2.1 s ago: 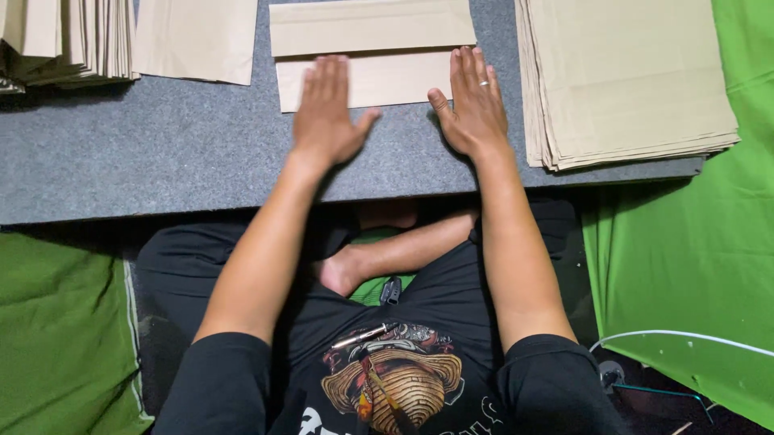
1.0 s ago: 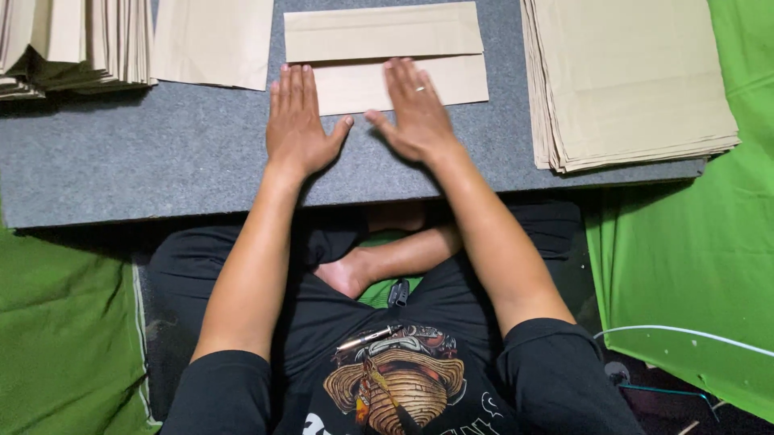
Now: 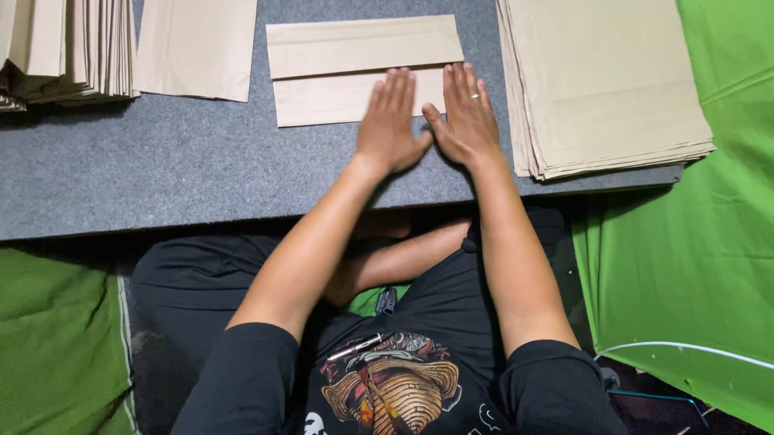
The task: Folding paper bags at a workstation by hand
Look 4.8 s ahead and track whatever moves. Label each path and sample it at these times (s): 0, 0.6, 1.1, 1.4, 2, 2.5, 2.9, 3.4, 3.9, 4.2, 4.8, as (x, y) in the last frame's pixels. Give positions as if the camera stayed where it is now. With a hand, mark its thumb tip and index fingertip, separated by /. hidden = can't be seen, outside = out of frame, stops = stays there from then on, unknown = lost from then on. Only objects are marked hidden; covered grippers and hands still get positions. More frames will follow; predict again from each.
left hand: (432, 131)/(412, 74) (331, 125)/(287, 78) (324, 128)/(285, 81) (329, 125)/(284, 79) (426, 148)/(401, 90) (365, 125)/(322, 76) (339, 127)/(289, 79) (334, 131)/(291, 82) (339, 129)/(292, 81) (403, 150)/(370, 93) (385, 134)/(346, 81)
right hand: (423, 104)/(448, 65) (414, 105)/(447, 65) (292, 134)/(310, 84) (363, 111)/(387, 70) (413, 106)/(443, 66) (416, 104)/(441, 65) (392, 114)/(428, 64) (322, 128)/(340, 79) (424, 101)/(451, 66) (417, 105)/(449, 71) (422, 103)/(449, 73)

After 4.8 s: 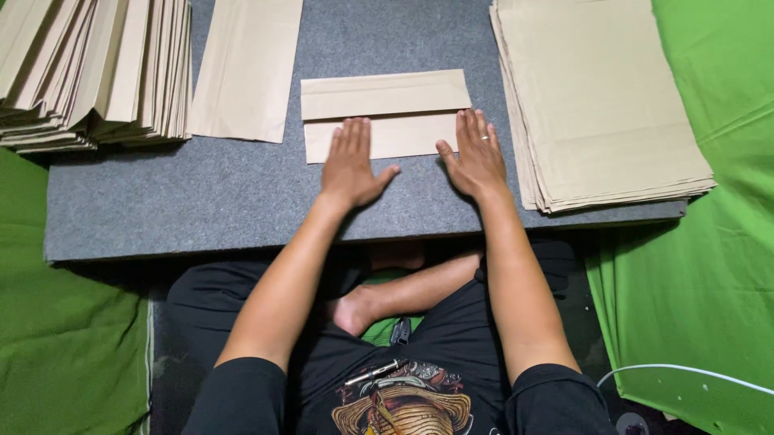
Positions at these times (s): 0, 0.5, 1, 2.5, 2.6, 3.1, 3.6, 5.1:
folded brown paper bag: (387, 115) (387, 115) (387, 115) (387, 115) (395, 159) (396, 163) (385, 148) (388, 148)
left hand: (401, 170)/(366, 123) (369, 166)/(326, 124) (358, 170)/(324, 125) (366, 194)/(335, 153) (377, 200)/(350, 154) (371, 165)/(350, 123) (384, 160)/(384, 108) (376, 207)/(325, 153)
right hand: (434, 143)/(459, 116) (405, 152)/(438, 115) (347, 162)/(366, 125) (433, 155)/(449, 127) (443, 159)/(460, 129) (401, 227)/(412, 199) (397, 230)/(398, 204) (436, 175)/(472, 142)

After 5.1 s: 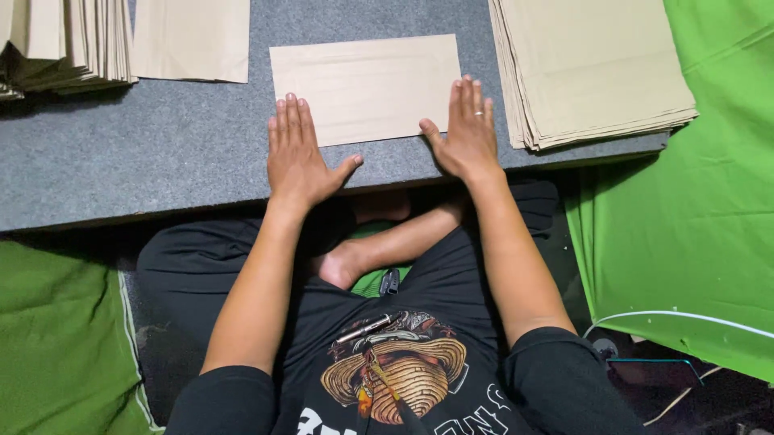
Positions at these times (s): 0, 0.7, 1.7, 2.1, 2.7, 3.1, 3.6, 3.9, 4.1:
left hand: (360, 157)/(300, 100) (357, 155)/(299, 100) (377, 141)/(327, 90) (349, 144)/(293, 92) (344, 142)/(289, 90) (414, 146)/(375, 89) (396, 139)/(352, 86) (346, 137)/(292, 88) (346, 137)/(292, 87)
right hand: (422, 119)/(459, 81) (377, 128)/(402, 81) (421, 117)/(445, 83) (333, 146)/(355, 88) (389, 125)/(416, 79) (422, 115)/(448, 76) (425, 114)/(450, 77) (416, 110)/(446, 72) (358, 132)/(382, 83)

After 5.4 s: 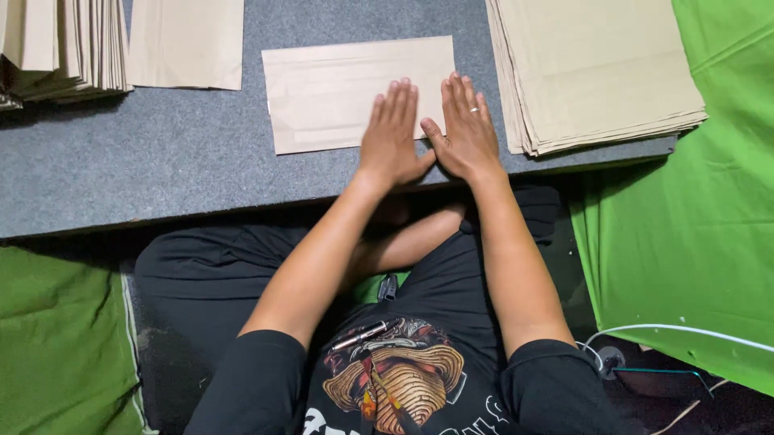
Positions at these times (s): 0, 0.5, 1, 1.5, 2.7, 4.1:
left hand: (436, 145)/(413, 87) (332, 142)/(275, 92) (313, 144)/(278, 95) (330, 145)/(272, 96) (331, 122)/(283, 79) (356, 128)/(319, 79)
right hand: (424, 120)/(445, 80) (424, 116)/(447, 78) (287, 157)/(297, 108) (393, 123)/(418, 81) (421, 118)/(443, 81) (408, 96)/(435, 54)

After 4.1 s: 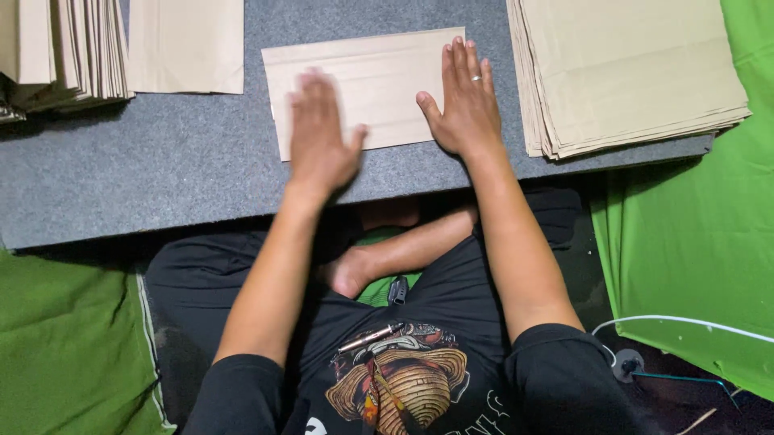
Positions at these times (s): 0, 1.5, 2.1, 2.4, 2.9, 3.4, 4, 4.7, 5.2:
left hand: (365, 128)/(325, 77) (297, 91)/(265, 53) (343, 92)/(301, 43) (424, 98)/(397, 49) (335, 89)/(294, 48) (313, 90)/(278, 52) (305, 89)/(274, 52) (444, 92)/(425, 47) (334, 80)/(302, 42)
right hand: (420, 93)/(448, 46) (358, 91)/(377, 39) (423, 74)/(451, 26) (429, 72)/(450, 28) (429, 72)/(454, 26) (327, 123)/(337, 74) (394, 81)/(410, 32) (441, 68)/(455, 25) (443, 68)/(456, 25)

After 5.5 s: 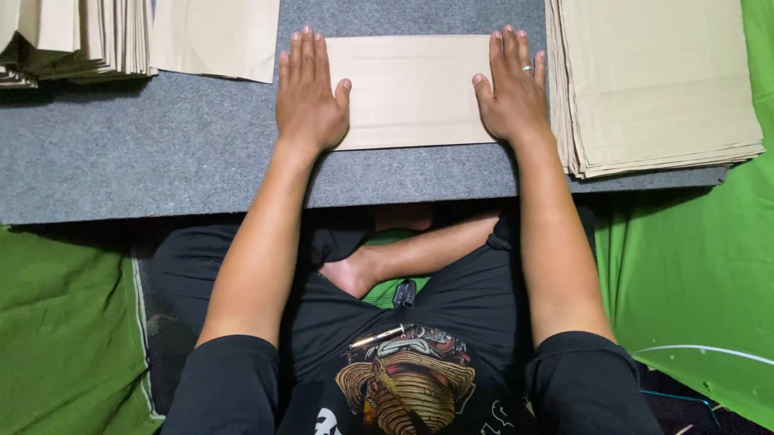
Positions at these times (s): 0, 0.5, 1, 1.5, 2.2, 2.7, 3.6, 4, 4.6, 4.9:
left hand: (346, 79)/(316, 35) (343, 80)/(318, 36) (342, 80)/(315, 34) (402, 95)/(381, 39) (370, 82)/(340, 38) (335, 79)/(306, 38) (333, 79)/(306, 37) (331, 80)/(305, 36) (434, 82)/(410, 38) (360, 77)/(331, 35)
right hand: (478, 75)/(495, 34) (347, 109)/(344, 59) (438, 82)/(463, 34) (464, 79)/(490, 34) (468, 78)/(489, 35) (437, 78)/(470, 26) (462, 71)/(482, 33) (480, 73)/(498, 35) stops

